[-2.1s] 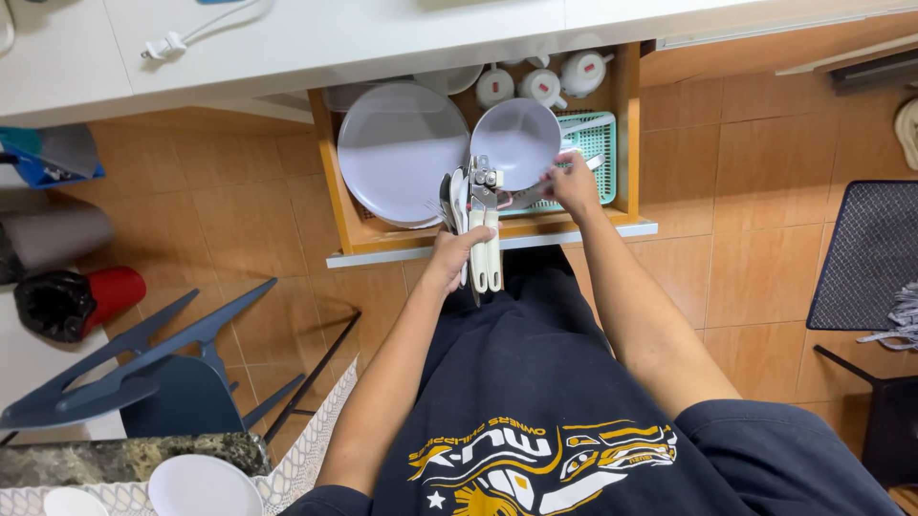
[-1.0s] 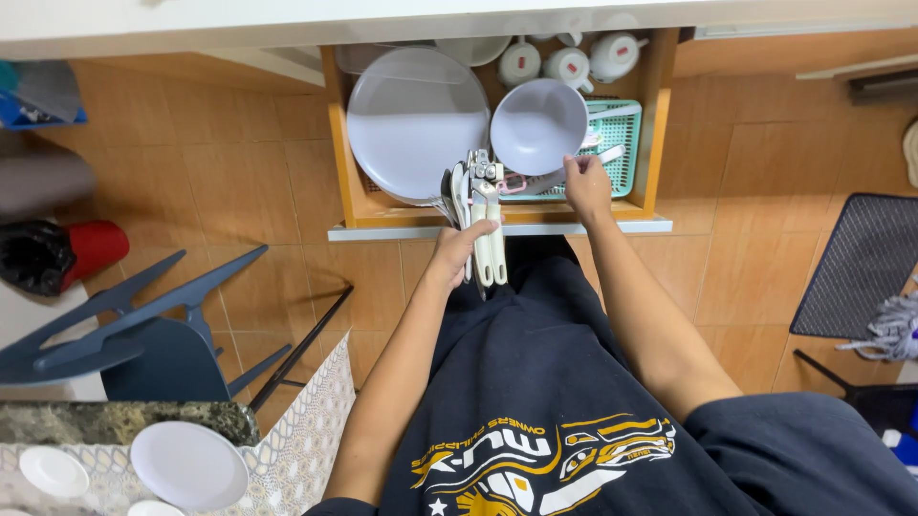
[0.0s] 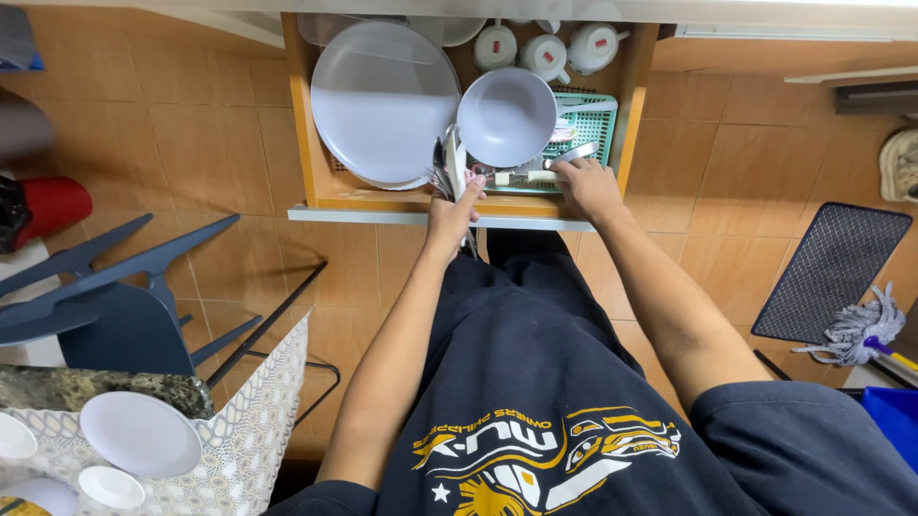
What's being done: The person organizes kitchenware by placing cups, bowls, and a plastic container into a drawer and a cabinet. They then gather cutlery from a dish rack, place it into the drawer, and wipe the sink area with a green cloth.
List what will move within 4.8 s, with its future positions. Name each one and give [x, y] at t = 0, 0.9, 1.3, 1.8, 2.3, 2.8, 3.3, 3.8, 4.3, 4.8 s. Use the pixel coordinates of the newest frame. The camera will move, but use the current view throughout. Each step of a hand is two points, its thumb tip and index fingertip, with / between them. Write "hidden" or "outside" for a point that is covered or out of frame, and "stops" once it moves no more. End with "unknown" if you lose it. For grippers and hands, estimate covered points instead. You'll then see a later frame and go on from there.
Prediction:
wooden drawer with white front: [466, 126] [466, 126] [466, 126] [466, 126] [466, 126] [466, 126] [472, 130] [490, 105] [484, 74] [484, 84]
white-handled can opener: [519, 178] [551, 179] stops
bunch of spoons and forks: [452, 172] [608, 151] [584, 140] [547, 165] [534, 169] [599, 66] stops
pale lavender bowl: [506, 118] [506, 118] [519, 115] [455, 119] [490, 108] [512, 125] [530, 49] stops
left hand: [481, 179]/[480, 179] [619, 183]/[603, 164] [486, 138]/[457, 144] [420, 153]/[418, 155] [455, 141]/[453, 144] [468, 148]/[458, 155] [379, 213]/[388, 209] [397, 182]/[411, 180] [369, 107]/[396, 114] [403, 121]/[407, 128]
right hand: [559, 184]/[553, 168] [602, 186]/[600, 182] [608, 168]/[615, 162] [572, 161]/[566, 149] [565, 167]/[566, 142] [586, 212]/[604, 186] [609, 223]/[590, 221] [588, 198]/[566, 194] [593, 124]/[575, 124] [598, 122]/[571, 138]

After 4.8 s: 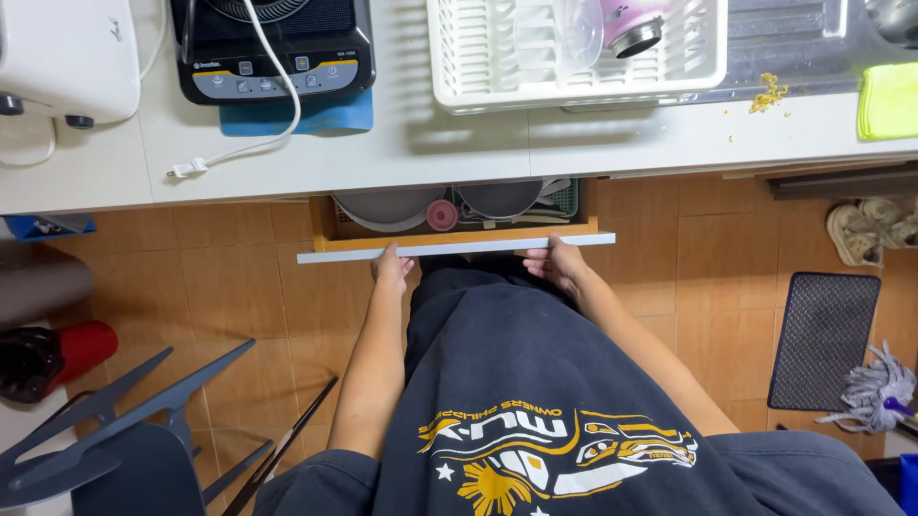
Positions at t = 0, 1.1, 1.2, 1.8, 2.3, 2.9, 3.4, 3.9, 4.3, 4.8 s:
wooden drawer with white front: [456, 218] [454, 227] [454, 221] [453, 193] hidden hidden hidden hidden hidden hidden
pink water bottle: [631, 23] [631, 23] [631, 23] [631, 23] [631, 23] [631, 23] outside outside outside outside
clear plastic cup: [571, 32] [571, 32] [571, 32] [571, 32] [571, 32] [571, 32] [551, 23] [587, 21] [604, 18] [569, 46]
white plastic dish rack: [577, 50] [577, 50] [577, 50] [577, 50] [577, 50] [577, 50] [577, 50] [577, 50] [577, 50] outside
left hand: [393, 240]/[397, 243] [395, 263]/[392, 259] [393, 257]/[390, 252] [347, 199]/[380, 196] [337, 187]/[374, 176] [514, 116]/[497, 71] [548, 76]/outside [600, 73]/outside [579, 62]/outside [541, 99]/[514, 32]
right hand: [553, 233]/[534, 246] [504, 207]/[512, 203] [507, 204]/[516, 197] [548, 195]/[545, 185] [534, 190]/[534, 175] [615, 77]/[624, 60] outside outside [578, 27]/outside [641, 43]/outside

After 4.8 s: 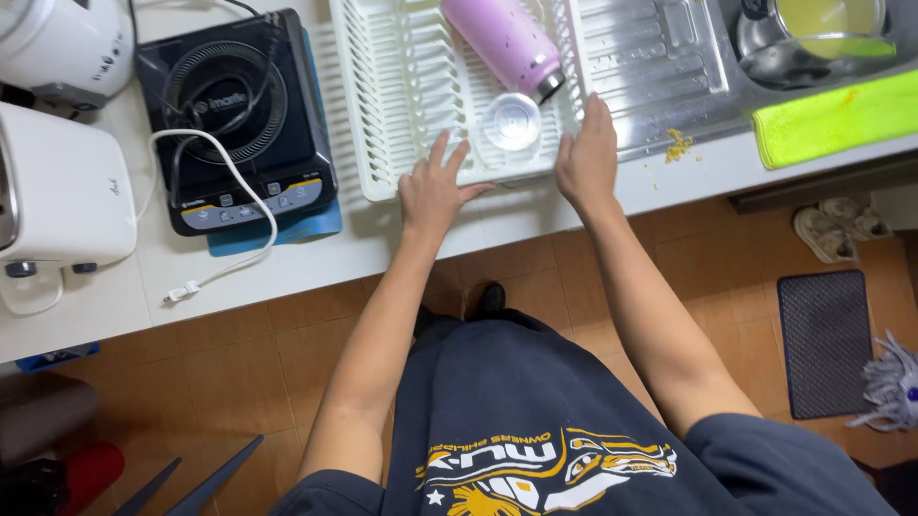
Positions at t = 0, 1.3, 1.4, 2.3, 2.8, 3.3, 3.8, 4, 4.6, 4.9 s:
white plastic dish rack: [462, 79] [611, 92] stops
yellow food scraps: [677, 145] [677, 145] [677, 145] [636, 168] [619, 178] [647, 149] [670, 124] stops
left hand: [494, 192]/[460, 144] [720, 293]/[724, 277] [750, 283]/[754, 269] [761, 175]/[757, 156] [766, 167]/[747, 153] [767, 130]/[759, 125] [748, 193]/[734, 187] [752, 202]/[735, 199] [805, 121]/[797, 115] [861, 36]/[844, 28]
right hand: [567, 135]/[597, 94] [747, 325]/[741, 308] [781, 327]/[774, 312] [783, 178]/[776, 146] [843, 120]/[835, 106] outside outside outside/[917, 122] outside outside

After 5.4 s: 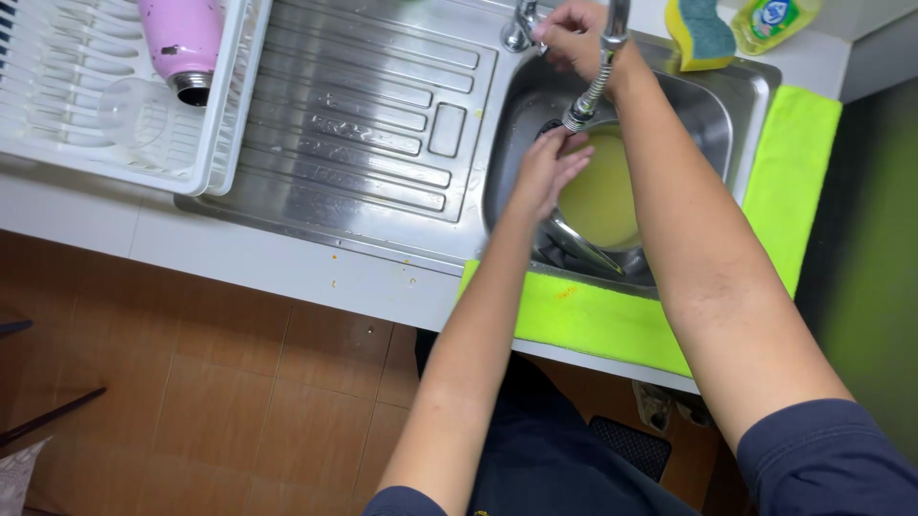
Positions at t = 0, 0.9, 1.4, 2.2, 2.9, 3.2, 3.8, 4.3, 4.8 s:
chrome faucet lever: [532, 26] [566, 23] [578, 29] hidden hidden hidden hidden hidden hidden
green cloth: [588, 318] [588, 318] [588, 318] [610, 304] [588, 302] [446, 256] [548, 255] [596, 294] [431, 276]
left hand: [557, 132]/[572, 127] [559, 80]/[586, 75] [605, 131]/[587, 133] [542, 277]/[533, 248] [504, 286]/[490, 271] [365, 228]/[316, 209] [509, 187]/[468, 162] [557, 253]/[535, 223] [377, 248]/[362, 235]
right hand: [541, 24]/[542, 20] [573, 96]/[575, 71] [608, 18]/[590, 14] [684, 331]/[711, 300] [718, 354]/[717, 336] [546, 285]/[553, 266] [628, 305]/[637, 298] [666, 338]/[663, 334] [505, 315]/[505, 308]

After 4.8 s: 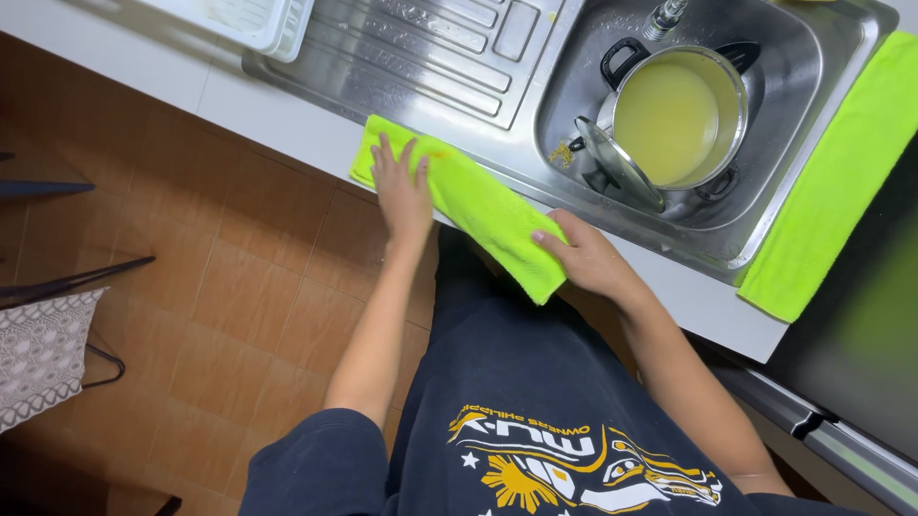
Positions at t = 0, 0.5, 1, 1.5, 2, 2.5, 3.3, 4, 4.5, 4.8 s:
green cloth: [466, 201] [679, 198] [605, 241] [668, 245] [542, 202] [429, 114] [491, 103] [556, 111] outside [509, 32]
left hand: [422, 155]/[409, 141] [588, 157]/[579, 130] [564, 232]/[562, 207] [569, 202]/[571, 174] [464, 151]/[453, 120] [430, 62]/[371, 29] outside [615, 40]/[630, 17] outside outside
right hand: [540, 236]/[540, 232] [738, 243]/[729, 237] [677, 267]/[667, 263] [756, 279]/[744, 266] [603, 227]/[599, 225] [494, 172]/[499, 177] [514, 170]/[511, 174] [529, 138]/[526, 136] [417, 51]/[421, 58] [483, 88]/[484, 88]

